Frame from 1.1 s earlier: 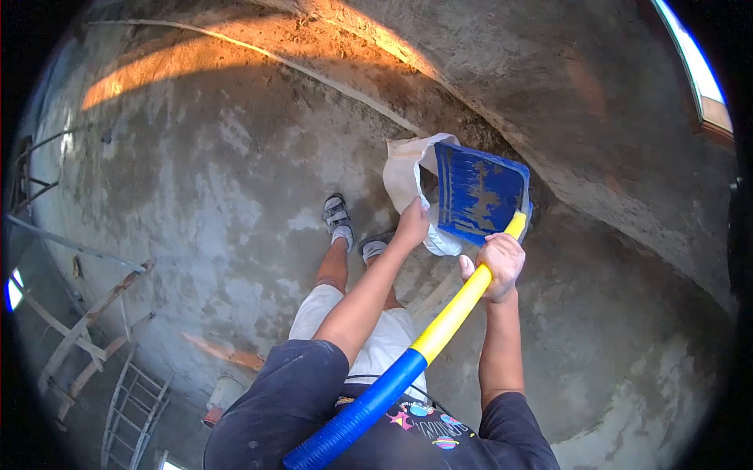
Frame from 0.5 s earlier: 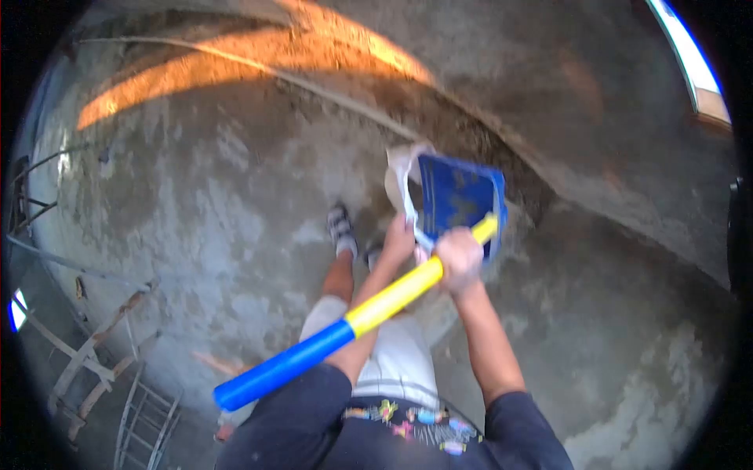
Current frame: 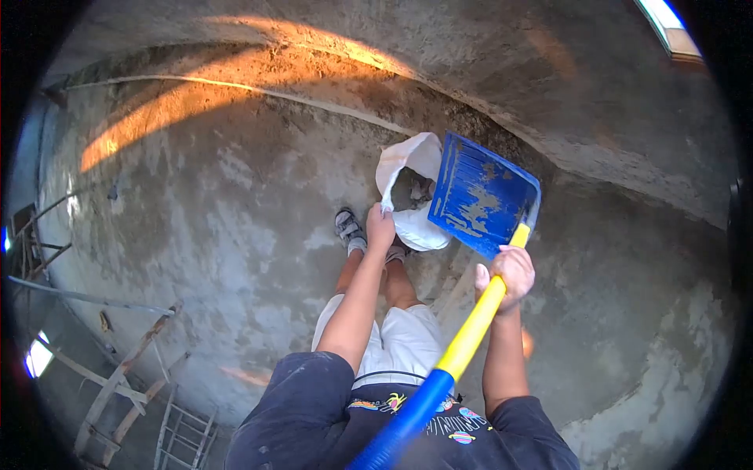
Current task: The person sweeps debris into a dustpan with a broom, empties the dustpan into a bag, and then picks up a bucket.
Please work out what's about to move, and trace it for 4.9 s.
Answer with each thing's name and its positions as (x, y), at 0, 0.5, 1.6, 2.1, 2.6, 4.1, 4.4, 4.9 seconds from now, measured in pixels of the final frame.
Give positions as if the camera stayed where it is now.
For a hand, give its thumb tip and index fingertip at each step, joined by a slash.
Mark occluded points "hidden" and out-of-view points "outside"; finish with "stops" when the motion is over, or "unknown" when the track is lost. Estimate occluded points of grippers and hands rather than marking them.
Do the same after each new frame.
blue dustpan with yellow and blue handle: (485, 197) (548, 227) (583, 271) (550, 310) (477, 377) (237, 448) (240, 452) (281, 441)
white woven sack: (411, 190) (403, 192) (417, 169) (423, 166) stops
left hand: (387, 208)/(385, 208) (384, 204)/(387, 203) (413, 188)/(400, 194) (387, 234)/(379, 238) outside/(463, 462) (250, 453)/(242, 452) (262, 466)/(257, 463) (270, 464)/(264, 454)
right hand: (483, 263)/(497, 274) (548, 290)/(548, 303) (578, 317)/(574, 325) (551, 335)/(554, 338) (453, 385)/(464, 382) (354, 427)/(357, 423) (274, 451)/(269, 444) (296, 449)/(293, 447)

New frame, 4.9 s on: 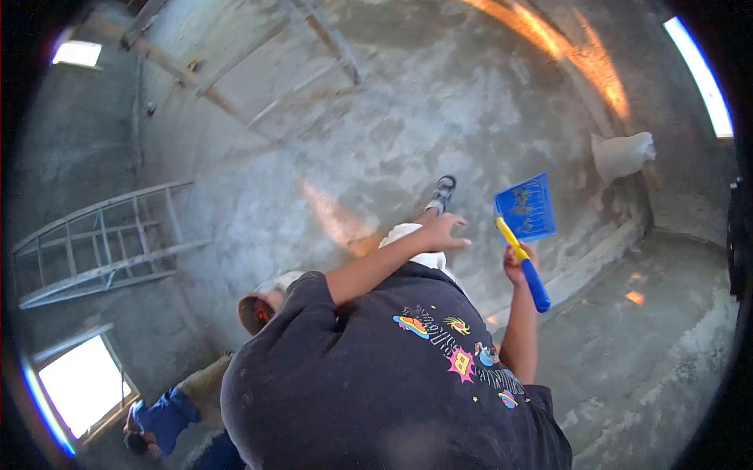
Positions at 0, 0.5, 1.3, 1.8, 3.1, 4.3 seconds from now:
blue dustpan with yellow and blue handle: (525, 211) (466, 305) (490, 365) (459, 331) (467, 333) (547, 107)
reddish cement-stained bucket: (259, 311) (259, 311) (264, 313) (250, 267) (372, 166) (324, 57)
left hand: (467, 243)/(464, 225) (309, 295)/(311, 305) (281, 307)/(285, 309) (259, 287)/(263, 284) (346, 194)/(347, 191) (323, 93)/(325, 94)
right hand: (522, 242)/(510, 243) (486, 329)/(476, 330) (494, 400)/(485, 393) (464, 381)/(457, 376) (469, 367)/(470, 362) (571, 117)/(562, 124)

